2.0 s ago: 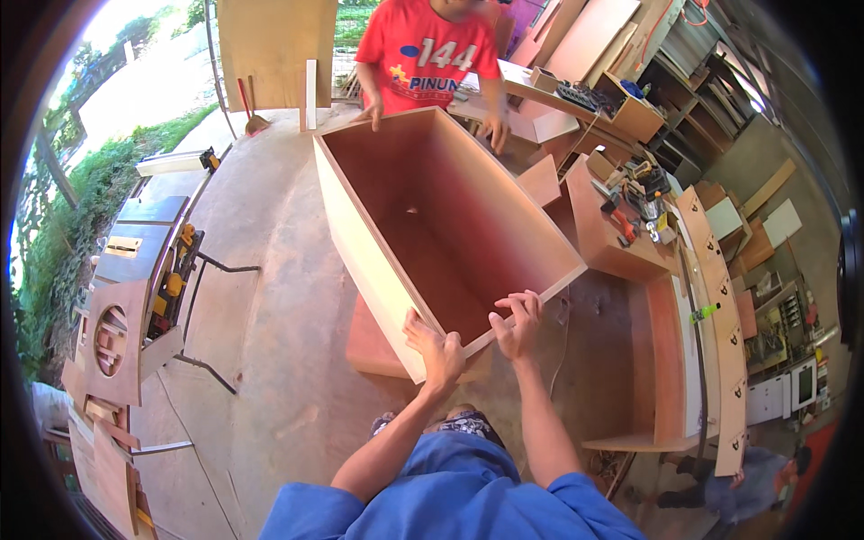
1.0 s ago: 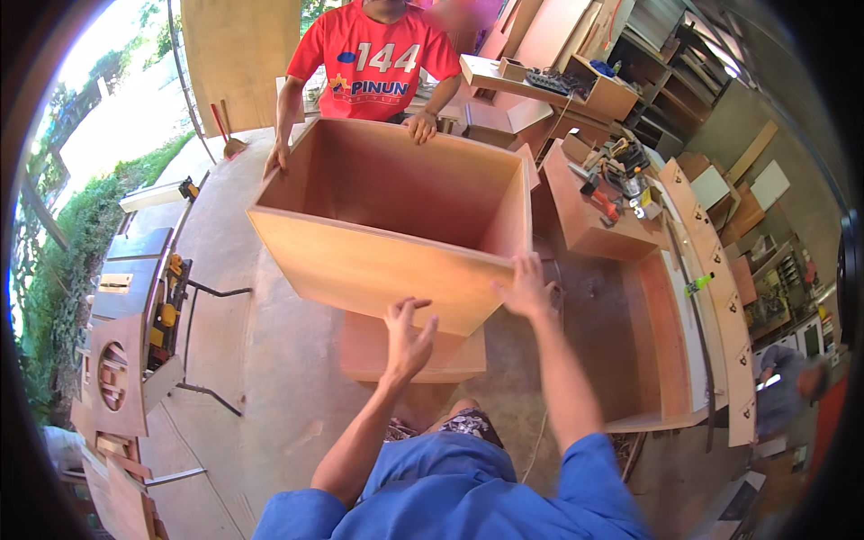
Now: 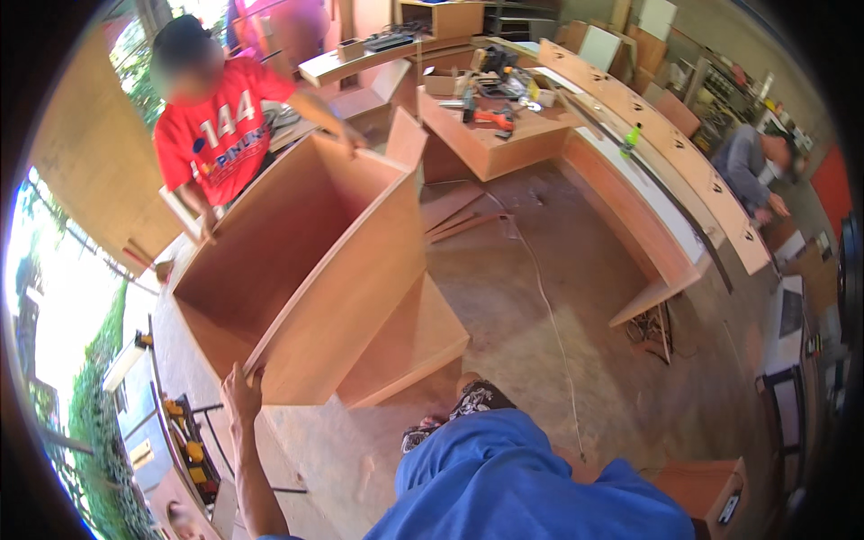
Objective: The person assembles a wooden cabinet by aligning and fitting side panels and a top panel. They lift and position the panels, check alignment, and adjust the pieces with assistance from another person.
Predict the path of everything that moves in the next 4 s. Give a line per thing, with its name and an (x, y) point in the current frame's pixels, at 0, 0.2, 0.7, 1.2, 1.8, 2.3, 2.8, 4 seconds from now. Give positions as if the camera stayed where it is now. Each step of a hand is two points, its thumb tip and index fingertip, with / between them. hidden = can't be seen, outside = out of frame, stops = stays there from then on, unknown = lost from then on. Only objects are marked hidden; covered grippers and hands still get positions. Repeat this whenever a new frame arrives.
open plywood cabinet box: (308, 267) (313, 268) (322, 275) (323, 273) (329, 265) (380, 256) (362, 261) (313, 255)
left hand: (258, 369)/(245, 373) (282, 364)/(269, 366) (394, 365)/(371, 331) (347, 379)/(324, 375) (372, 334)/(352, 336) (440, 308)/(425, 302) (447, 319)/(427, 306) (425, 342)/(412, 316)
right hand: (546, 453)/(544, 457) (538, 439)/(535, 441) (539, 423)/(535, 426) (555, 424)/(552, 428) (542, 372)/(541, 376) (541, 413)/(539, 417) (525, 348)/(524, 348) (366, 297)/(376, 292)

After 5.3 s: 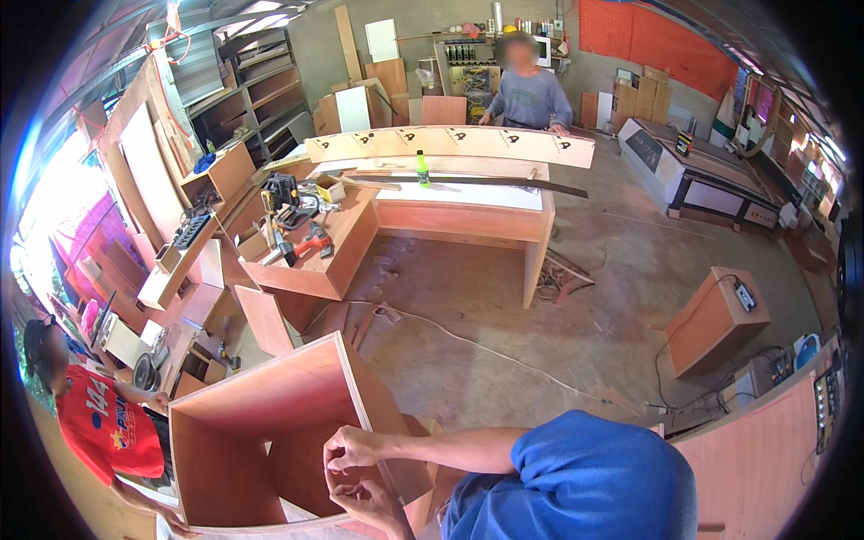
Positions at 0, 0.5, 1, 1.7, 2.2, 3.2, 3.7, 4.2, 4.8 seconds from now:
left hand: (362, 482)/(353, 486) (359, 482)/(349, 481) (359, 491)/(353, 495) (353, 486)/(343, 493) (306, 474)/(301, 484) (365, 379)/(337, 369) (366, 379)/(330, 352) (370, 381)/(349, 350) (371, 380)/(352, 352)
right hand: (332, 466)/(332, 469) (335, 468)/(335, 467) (340, 475)/(342, 472) (336, 467)/(341, 466) (323, 460)/(334, 461) (338, 442)/(351, 449) (340, 439)/(348, 449) (342, 438)/(354, 450) (347, 435)/(360, 449)

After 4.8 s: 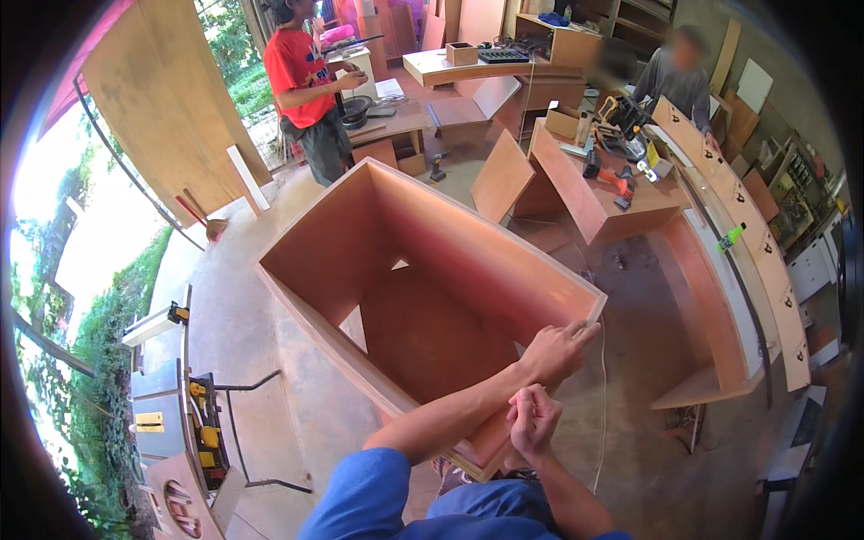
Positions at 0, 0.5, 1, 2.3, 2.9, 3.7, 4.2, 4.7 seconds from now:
left hand: (578, 359)/(595, 324) (580, 354)/(594, 327) (579, 352)/(595, 323) (584, 355)/(593, 333) (578, 358)/(588, 343) (576, 353)/(582, 341) (465, 368)/(466, 351) (467, 401)/(461, 388)
right hand: (525, 388)/(515, 405) (523, 391)/(516, 408) (533, 388)/(521, 406) (524, 386)/(515, 402) (521, 387)/(515, 402) (510, 379)/(509, 389) (484, 384)/(490, 386) (473, 400)/(476, 393)

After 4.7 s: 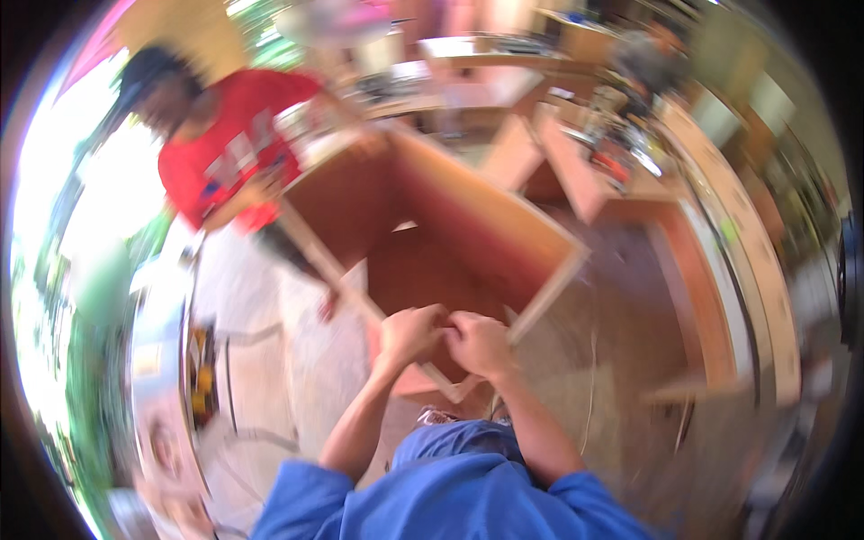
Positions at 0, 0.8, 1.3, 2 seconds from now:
left hand: (445, 331)/(442, 321) (433, 324)/(423, 309) (420, 326)/(413, 314) (418, 324)/(409, 316)
right hand: (450, 327)/(454, 323) (435, 353)/(439, 332) (429, 364)/(434, 346) (488, 264)/(491, 254)

